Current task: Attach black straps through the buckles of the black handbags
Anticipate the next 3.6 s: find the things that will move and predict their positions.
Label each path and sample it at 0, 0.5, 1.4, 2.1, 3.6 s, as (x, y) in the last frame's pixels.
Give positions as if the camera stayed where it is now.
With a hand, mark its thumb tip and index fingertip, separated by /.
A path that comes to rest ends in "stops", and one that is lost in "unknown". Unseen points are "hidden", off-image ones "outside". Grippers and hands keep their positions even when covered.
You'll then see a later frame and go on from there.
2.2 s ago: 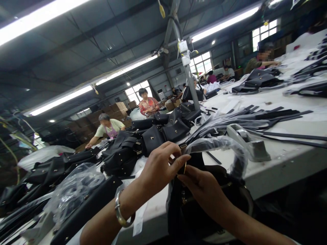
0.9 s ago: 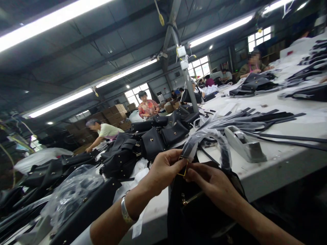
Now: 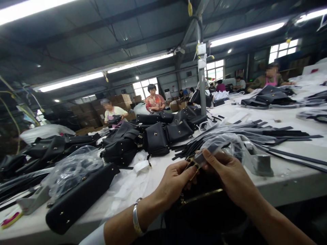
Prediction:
black handbag with plastic-wrapped handle: (207, 201) (202, 201) (213, 202) (218, 206) (195, 168)
left hand: (200, 165)/(198, 178) (196, 167)/(189, 158) (190, 168)/(198, 169) (205, 171)/(206, 177) (174, 154)/(175, 149)
right hand: (202, 152)/(199, 163) (198, 165)/(191, 160) (187, 185)/(181, 184) (191, 191)/(186, 189) (207, 141)/(204, 139)

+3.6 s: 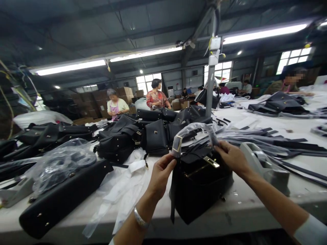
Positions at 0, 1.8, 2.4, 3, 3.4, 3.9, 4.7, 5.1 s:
black handbag with plastic-wrapped handle: (200, 178) (221, 175) (211, 196) (210, 195) (210, 195) (212, 193) (215, 194) (211, 192)
left hand: (178, 161)/(178, 154) (216, 195)/(208, 184) unknown
right hand: (216, 147)/(212, 144) (237, 198)/(242, 179) (232, 206)/(229, 192) (220, 206)/(216, 204) (219, 201)/(215, 203) (220, 197)/(217, 201) (221, 200)/(220, 207) (219, 199)/(219, 208)

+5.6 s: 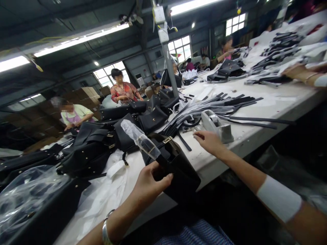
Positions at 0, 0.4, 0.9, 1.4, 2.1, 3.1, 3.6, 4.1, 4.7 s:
black handbag with plastic-wrapped handle: (173, 169) (169, 167) (168, 167) (170, 169) (166, 170) (169, 173) (168, 171) (168, 171) (168, 167)
white-handled hand tool: (201, 132) (201, 132) (201, 132) (218, 185) (188, 194) (197, 189) (189, 190) (201, 150) (191, 145)
left hand: (174, 175)/(174, 169) (172, 175)/(174, 169) (172, 173)/(176, 166) (174, 174)/(175, 168) (173, 175)/(174, 169) (173, 174)/(175, 178) (172, 173)/(174, 178) (173, 170)/(175, 167) (174, 177)/(168, 169)
right hand: (194, 137)/(192, 139) (189, 132)/(191, 128) (202, 136)/(203, 133) (201, 179)/(195, 173) (182, 191)/(177, 181) (180, 183)/(176, 181) (177, 184)/(174, 185) (194, 155)/(192, 148) (180, 153)/(175, 146)

